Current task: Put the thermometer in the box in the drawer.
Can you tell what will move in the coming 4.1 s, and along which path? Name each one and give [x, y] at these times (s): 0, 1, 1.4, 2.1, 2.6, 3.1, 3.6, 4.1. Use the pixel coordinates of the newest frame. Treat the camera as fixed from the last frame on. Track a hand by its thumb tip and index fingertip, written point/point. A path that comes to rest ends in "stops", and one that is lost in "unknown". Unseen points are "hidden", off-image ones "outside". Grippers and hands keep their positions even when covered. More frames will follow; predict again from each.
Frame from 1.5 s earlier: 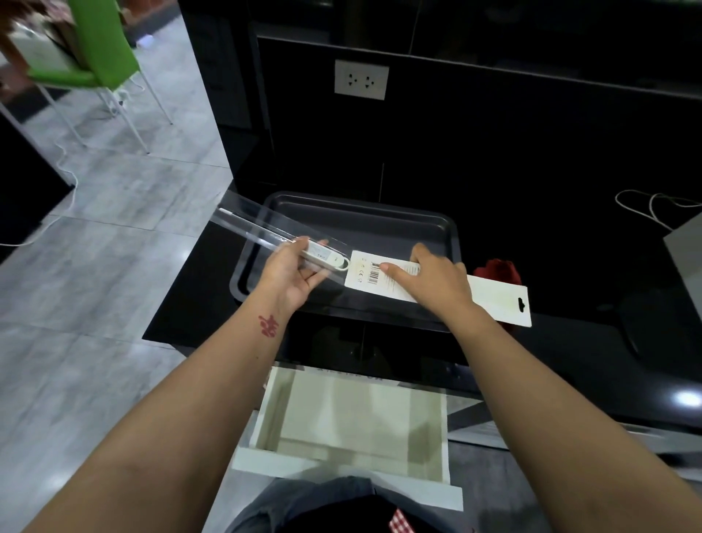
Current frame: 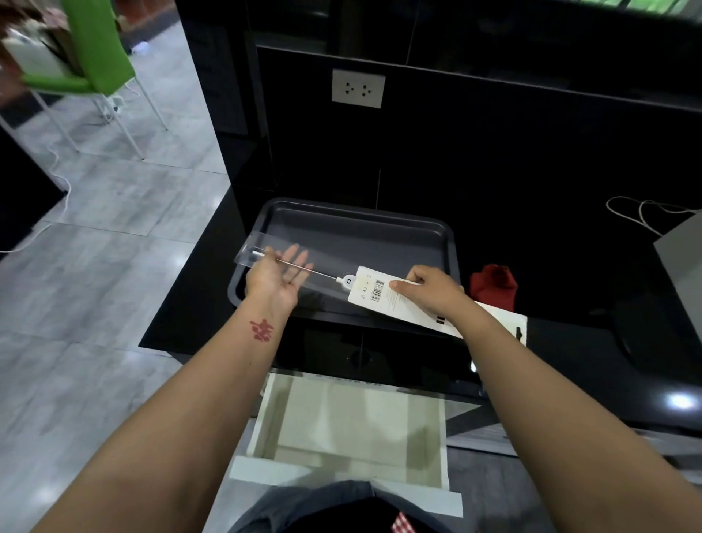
digital probe thermometer in clear plastic blister: [327, 277] [302, 262] [296, 259] hidden hidden [363, 261] [364, 270] [377, 297]
white printed packaging card: [437, 308] [394, 277] [387, 273] [368, 267] [349, 270] [360, 260] [358, 271] [373, 298]
left hand: [275, 250]/[286, 250] [290, 253]/[289, 249] [297, 248]/[277, 230] [313, 248]/[296, 233] [290, 240]/[303, 243] [313, 216]/[326, 238] [327, 245]/[322, 235] [323, 275]/[279, 275]
right hand: [391, 280]/[409, 291] [448, 264]/[468, 261] [444, 259]/[457, 256] [436, 261]/[444, 261] [382, 287]/[397, 274] [412, 285]/[406, 265] [382, 309]/[398, 268] [403, 331]/[415, 280]

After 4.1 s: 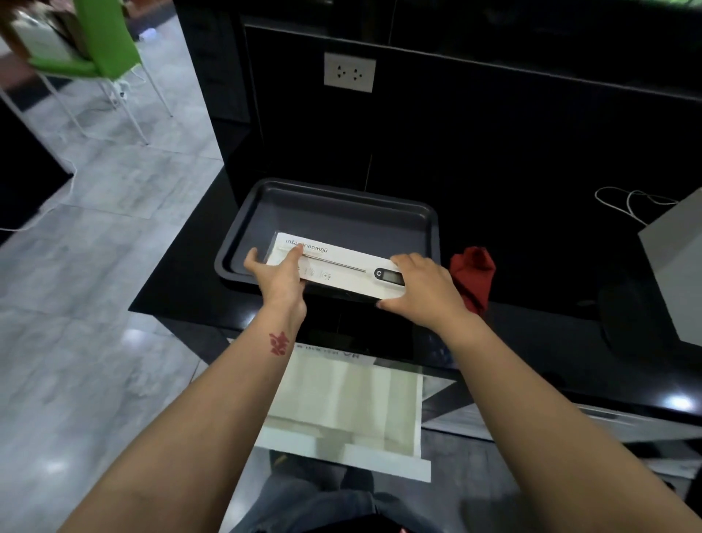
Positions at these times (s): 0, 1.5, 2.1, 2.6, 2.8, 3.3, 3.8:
digital probe thermometer in clear plastic blister: [353, 269] [337, 401] [330, 399] stops
white printed packaging card: [349, 270] [334, 402] [328, 400] stops
left hand: [301, 246]/[261, 246] [313, 401]/[312, 377] [316, 402]/[308, 381] [311, 405]/[301, 385] [300, 414]/[287, 389] [267, 420]/[224, 436] [261, 406]/[283, 405]
right hand: [376, 301]/[391, 255] [349, 427]/[362, 385] [344, 422]/[356, 380] [357, 410]/[373, 385] [361, 420]/[376, 392] [399, 402]/[419, 368] [404, 372]/[432, 341]

